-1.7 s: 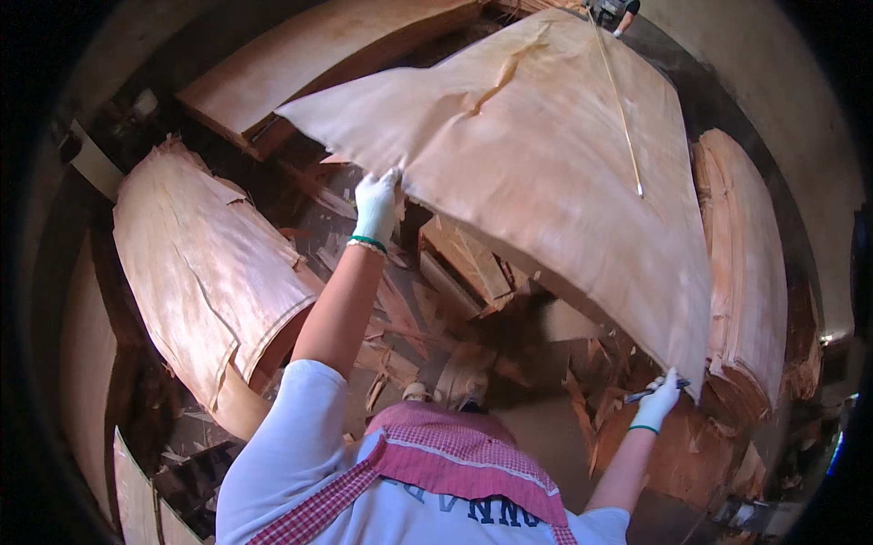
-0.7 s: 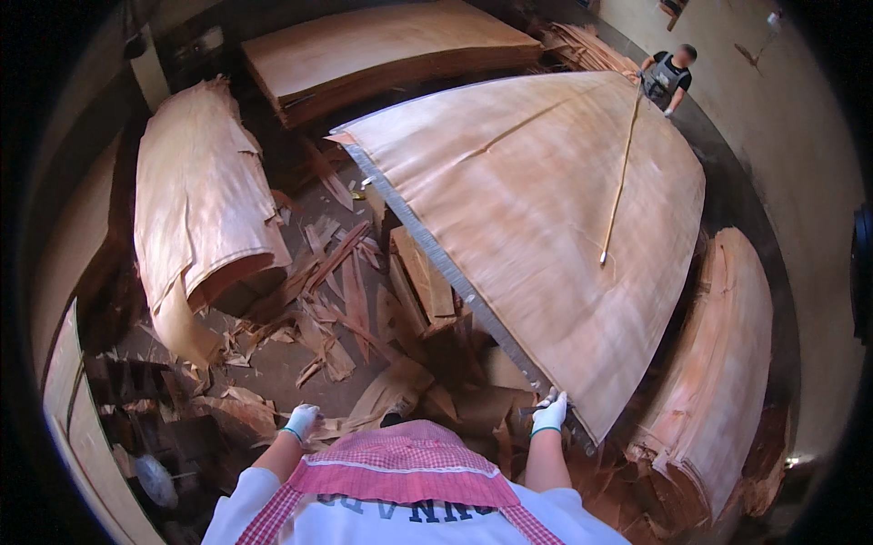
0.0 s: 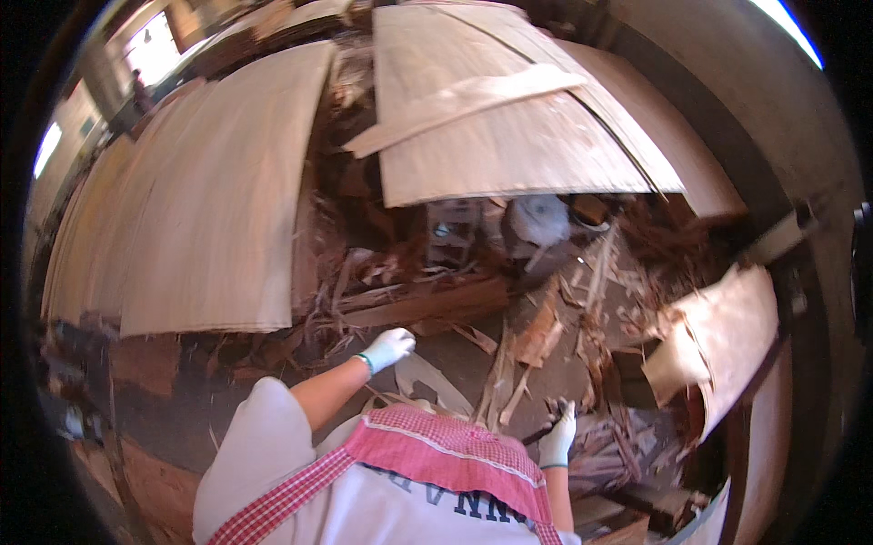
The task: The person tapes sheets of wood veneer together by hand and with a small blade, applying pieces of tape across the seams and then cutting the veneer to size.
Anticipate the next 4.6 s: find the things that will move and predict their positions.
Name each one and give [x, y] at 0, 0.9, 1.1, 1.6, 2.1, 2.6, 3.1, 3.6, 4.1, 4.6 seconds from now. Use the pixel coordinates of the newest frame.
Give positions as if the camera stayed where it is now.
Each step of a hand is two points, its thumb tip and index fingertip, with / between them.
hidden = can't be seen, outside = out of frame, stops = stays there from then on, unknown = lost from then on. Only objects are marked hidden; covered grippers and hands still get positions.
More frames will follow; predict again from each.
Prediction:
orange-tan veneer piece: [464, 104] [464, 104] [450, 113] [404, 52] [393, 56] [473, 25] outside outside [418, 0] [413, 5]
small dark blade: [546, 426] [447, 174] [451, 150] [481, 85] [471, 65] outside outside outside outside [460, 12]
left hand: [414, 342]/[414, 342] [354, 143]/[337, 147] [365, 142]/[368, 145] [346, 30]/[351, 31] [318, 10]/[320, 11] [344, 29]/[349, 30] outside outside outside outside
right hand: [575, 402]/[561, 401] [447, 155]/[443, 161] [450, 130]/[450, 139] [485, 68]/[484, 79] [482, 51]/[484, 53] outside outside outside outside [463, 8]/[471, 9]

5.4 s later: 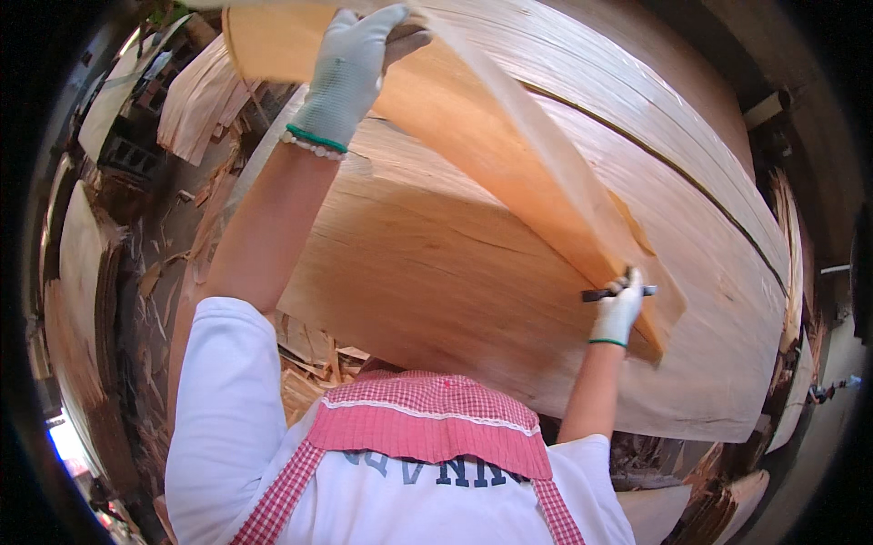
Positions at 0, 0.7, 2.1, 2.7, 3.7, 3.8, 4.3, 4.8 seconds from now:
orange-tan veneer piece: [484, 143] [466, 202] [466, 229] [433, 220] stops
small dark blade: [617, 293] [579, 363] [604, 371] [508, 218] [442, 138] [471, 153] [563, 236] [627, 377]
left hand: [388, 14]/[393, 15] [356, 225]/[346, 227] [372, 226]/[374, 234] [435, 160]/[430, 143] [331, 111]/[323, 99] [353, 110]/[347, 92] [518, 208]/[527, 190] [578, 272]/[583, 252]
right hand: [639, 270]/[633, 272] [599, 338]/[594, 343] [614, 353]/[609, 357] [511, 222]/[517, 212] [447, 141]/[455, 140] [477, 158]/[486, 156] [570, 243]/[579, 243] [625, 382]/[631, 378]

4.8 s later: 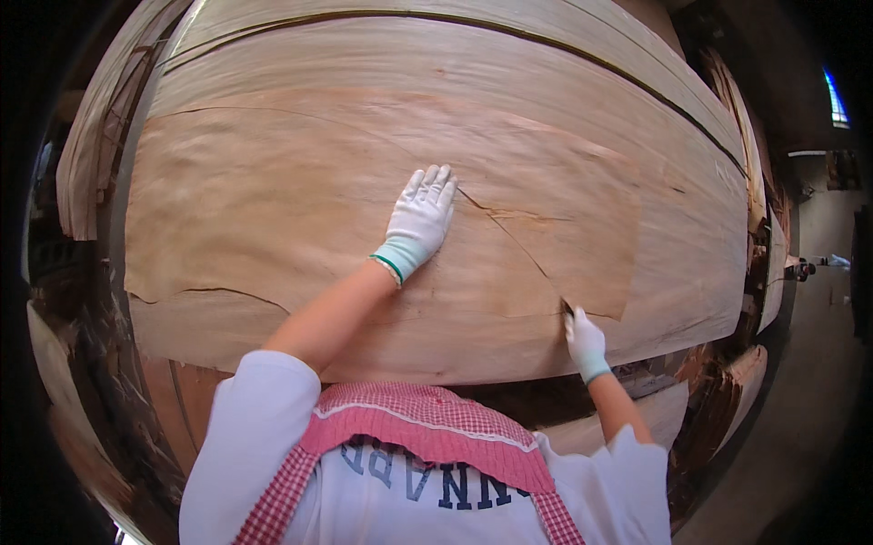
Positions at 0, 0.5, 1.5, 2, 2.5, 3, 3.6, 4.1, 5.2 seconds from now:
orange-tan veneer piece: [382, 211] [382, 211] [382, 211] [382, 211] [382, 211] [382, 211] [534, 202] [661, 275] [690, 168]
small dark blade: [567, 311] [474, 298] [188, 270] [350, 288] [433, 289] [597, 138] [655, 232] [775, 400] [776, 291]
left hand: [452, 204]/[451, 176] [337, 187]/[324, 160] [141, 284]/[138, 271] [206, 252]/[190, 233] [362, 261]/[357, 230] [349, 265]/[350, 234] [351, 266]/[350, 239] [501, 347]/[530, 286] [523, 427]/[526, 460]
right hand: [567, 318]/[573, 311] [477, 307]/[480, 297] [191, 277]/[198, 266] [351, 296]/[360, 290] [453, 290]/[462, 284] [586, 160]/[588, 143] [658, 235]/[664, 233] [761, 400]/[773, 392] [770, 296]/[783, 292]

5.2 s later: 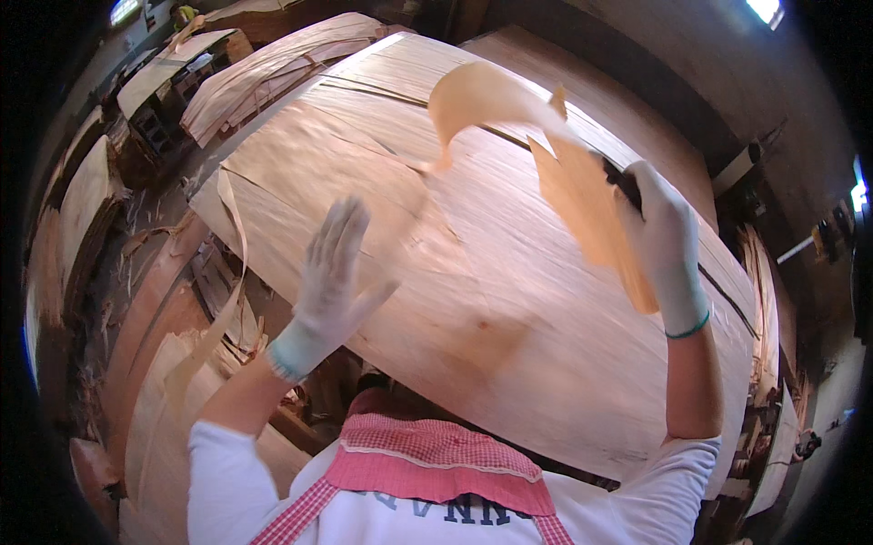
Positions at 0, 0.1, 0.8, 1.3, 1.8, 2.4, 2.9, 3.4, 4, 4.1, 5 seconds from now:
orange-tan veneer piece: [552, 150] [490, 136] [425, 105] [410, 183] [412, 198] [412, 198] [412, 198] [396, 131] [525, 54] [587, 69] [632, 448]
small dark blade: [622, 183] [569, 170] [497, 78] [423, 146] [362, 141] [402, 146] [474, 202] [444, 132] [602, 135] [697, 196] [674, 482]
pointed veneer offcut: hidden hidden hidden hidden hidden hidden hidden [411, 214] [455, 197] [428, 201] hidden
left hand: [385, 278]/[366, 209] [416, 182]/[379, 120] [357, 35]/[368, 37] [367, 105]/[375, 97] [361, 136]/[365, 124] [371, 143]/[365, 125] [368, 144]/[362, 126] [365, 155]/[370, 152] [325, 144]/[335, 137] [276, 158]/[285, 143] [606, 412]/[649, 387]
right hand: [621, 192]/[632, 184] [568, 178]/[581, 170] [498, 88]/[500, 84] [420, 150]/[426, 153] [367, 143]/[373, 146] [406, 148]/[410, 149] [471, 206]/[480, 204] [447, 136]/[453, 134] [611, 92]/[605, 100] [720, 165]/[707, 157] [680, 487]/[686, 478]

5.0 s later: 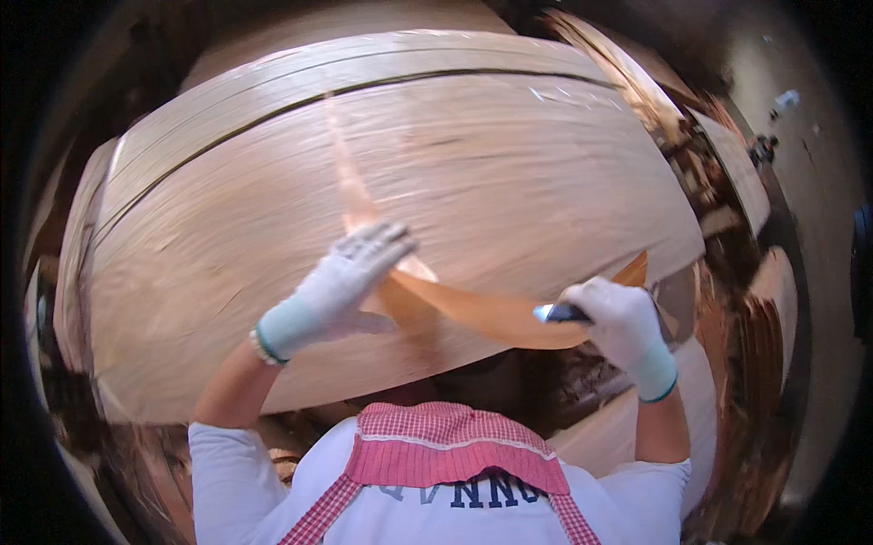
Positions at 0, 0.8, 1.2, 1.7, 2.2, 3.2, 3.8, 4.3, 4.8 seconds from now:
orange-tan veneer piece: [477, 311] [411, 171] [399, 160] [399, 160] [399, 160] [402, 155] [386, 153] [406, 131] hidden
small dark blade: [563, 313] [513, 143] [492, 127] [396, 160] [457, 136] [488, 132] [478, 134] [511, 137] [573, 104]
left hand: [387, 308]/[407, 246] [359, 149]/[358, 145] [435, 162]/[426, 152] [388, 151]/[384, 139] [402, 157]/[378, 140] [405, 165]/[404, 158] [405, 168]/[403, 161] [395, 159]/[393, 154] [559, 175]/[562, 157]
right hand: [582, 312]/[575, 299] [519, 146]/[518, 142] [493, 135]/[494, 134] [401, 157]/[404, 156] [462, 137]/[462, 136] [491, 141]/[493, 135] [482, 144]/[481, 136] [515, 142]/[505, 128] [681, 155]/[674, 152]

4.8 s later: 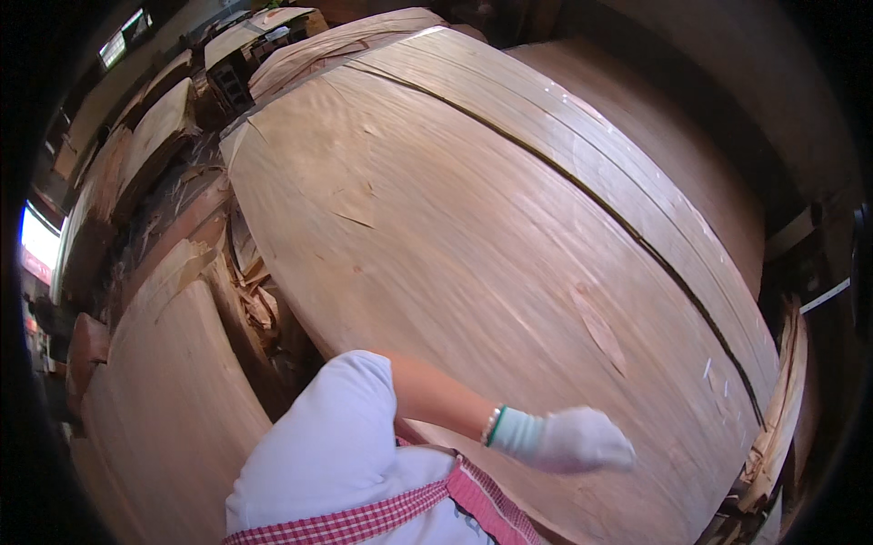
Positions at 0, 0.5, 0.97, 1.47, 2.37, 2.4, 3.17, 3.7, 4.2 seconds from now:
small dark blade: [705, 420] [754, 435] [756, 337] [589, 450] outside outside [518, 412] [544, 367] [601, 420]
white tape strip: [825, 296] [825, 296] [807, 289] [728, 383] outside outside [513, 395] [526, 379] [561, 435]
left hand: [606, 470]/[627, 461] [579, 439]/[599, 441] [615, 370]/[632, 363] [803, 333]/[808, 332] unknown
right hand: [706, 542]/[709, 532] [789, 394]/[785, 394] [777, 301]/[774, 303] [598, 423]/[595, 423] outside outside [515, 383]/[509, 383] [545, 353]/[543, 358] [607, 390]/[602, 396]

